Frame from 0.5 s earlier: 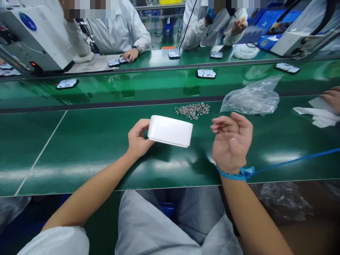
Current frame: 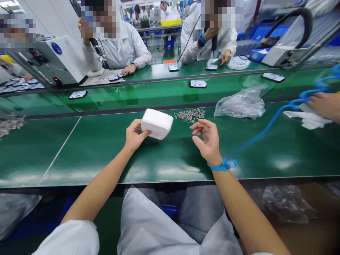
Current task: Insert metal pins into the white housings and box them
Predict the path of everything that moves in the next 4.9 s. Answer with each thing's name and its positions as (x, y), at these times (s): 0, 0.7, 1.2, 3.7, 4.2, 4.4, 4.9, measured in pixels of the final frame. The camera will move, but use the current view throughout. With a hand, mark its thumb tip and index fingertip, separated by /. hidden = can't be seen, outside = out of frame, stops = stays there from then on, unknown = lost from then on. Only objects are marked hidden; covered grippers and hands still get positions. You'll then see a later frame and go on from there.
white plastic housing: (157, 123) (43, 147) (23, 155) hidden hidden hidden hidden
left hand: (152, 131)/(147, 124) (37, 144)/(37, 150) (75, 119)/(72, 120) unknown
right hand: (193, 136)/(199, 121) (190, 136)/(196, 123) (187, 134)/(190, 124) unknown

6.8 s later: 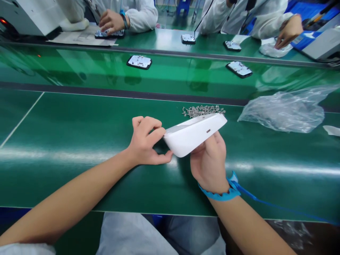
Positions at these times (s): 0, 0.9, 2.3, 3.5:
white plastic housing: (194, 134) (186, 130) (185, 135) (176, 133)
left hand: (168, 147)/(164, 137) (165, 144)/(159, 135) (170, 144)/(159, 137) (166, 147)/(157, 139)
right hand: (200, 128)/(200, 124) (179, 148)/(193, 117) (179, 152)/(198, 114) (181, 145)/(192, 119)

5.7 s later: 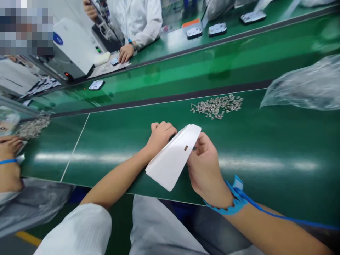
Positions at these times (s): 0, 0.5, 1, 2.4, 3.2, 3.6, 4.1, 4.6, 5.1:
white plastic housing: (173, 157) (187, 139) (193, 134) (193, 141) (245, 128) outside outside outside hidden
right hand: (175, 147)/(186, 138) (193, 126)/(200, 132) (198, 123)/(207, 127) (189, 135)/(201, 129) (302, 111)/(302, 115) outside outside unknown

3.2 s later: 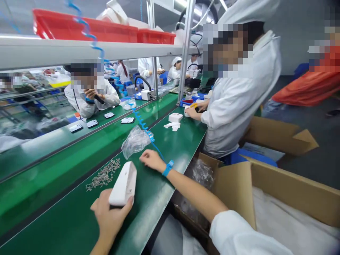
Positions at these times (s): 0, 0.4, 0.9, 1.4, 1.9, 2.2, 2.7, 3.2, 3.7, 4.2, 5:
white plastic housing: (124, 184) (166, 135) (166, 131) (164, 131) (172, 129) (177, 132) (175, 135) (174, 135) (163, 158) (160, 157) (157, 156)
white wiping cloth: (173, 125) (173, 125) (175, 126) (172, 131) (166, 140) (164, 142) (164, 142) (165, 145) hidden hidden hidden
left hand: (129, 193)/(119, 194) (170, 144)/(163, 144) (172, 141)/(162, 140) (171, 141)/(161, 139) (175, 145)/(163, 138) (175, 146)/(166, 138) (174, 144)/(166, 141) (173, 143)/(166, 143) (160, 165)/(151, 165) (157, 167)/(148, 164) (156, 167)/(148, 164)
right hand: (141, 158)/(143, 159) (174, 132)/(174, 133) (173, 128)/(175, 128) unknown

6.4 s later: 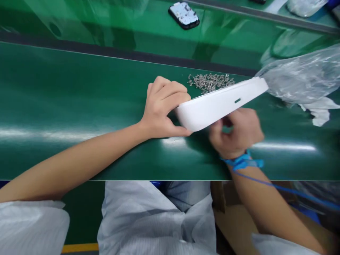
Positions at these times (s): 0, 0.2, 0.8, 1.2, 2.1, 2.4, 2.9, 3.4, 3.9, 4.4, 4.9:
white plastic housing: (220, 103) (213, 90) (224, 99) (223, 109) (226, 98) (215, 102) (206, 108) (160, 126) (173, 139) (169, 147) (165, 152)
small metal pin: hidden hidden hidden hidden hidden hidden hidden hidden hidden (183, 113) (161, 144)
left hand: (196, 134)/(189, 104) (198, 127)/(186, 98) (201, 135)/(193, 102) (200, 135)/(198, 103) (190, 118)/(192, 108) (191, 111)/(188, 109) (189, 114)/(184, 112) (156, 154)/(148, 142) (152, 152)/(161, 149) (151, 164)/(157, 157) (157, 188)/(162, 163)
right hand: (212, 111)/(213, 108) (192, 109)/(216, 92) (198, 103)/(229, 91) (204, 106)/(206, 105) (212, 94)/(193, 112) (213, 89)/(190, 113) (196, 106)/(182, 124) (207, 98)/(205, 98) (206, 86)/(202, 92) (187, 110)/(186, 109) (164, 139)/(165, 144)

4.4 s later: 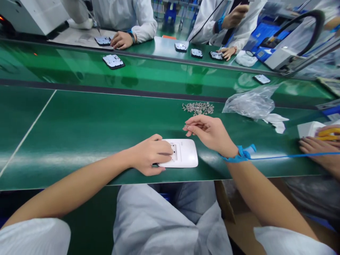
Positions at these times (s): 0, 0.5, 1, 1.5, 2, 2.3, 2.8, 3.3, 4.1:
white plastic housing: (177, 153) (175, 157) (175, 157) (173, 158) (173, 157) (173, 157) (174, 158) (173, 159) (172, 159)
small metal pin: (185, 128) (172, 152) (170, 149) (171, 150) (172, 148) (170, 147) (172, 148) (171, 150) (170, 150)
left hand: (166, 167)/(169, 162) (172, 186)/(173, 167) (166, 147)/(161, 147) (167, 149)/(159, 150) stops
right hand: (187, 126)/(187, 125) (173, 148)/(174, 151) (171, 148)/(174, 150) (175, 156)/(169, 155) (174, 155)/(172, 156) (174, 155)/(170, 156) (175, 153)/(171, 154) (177, 153)/(172, 157) (176, 155)/(171, 158)

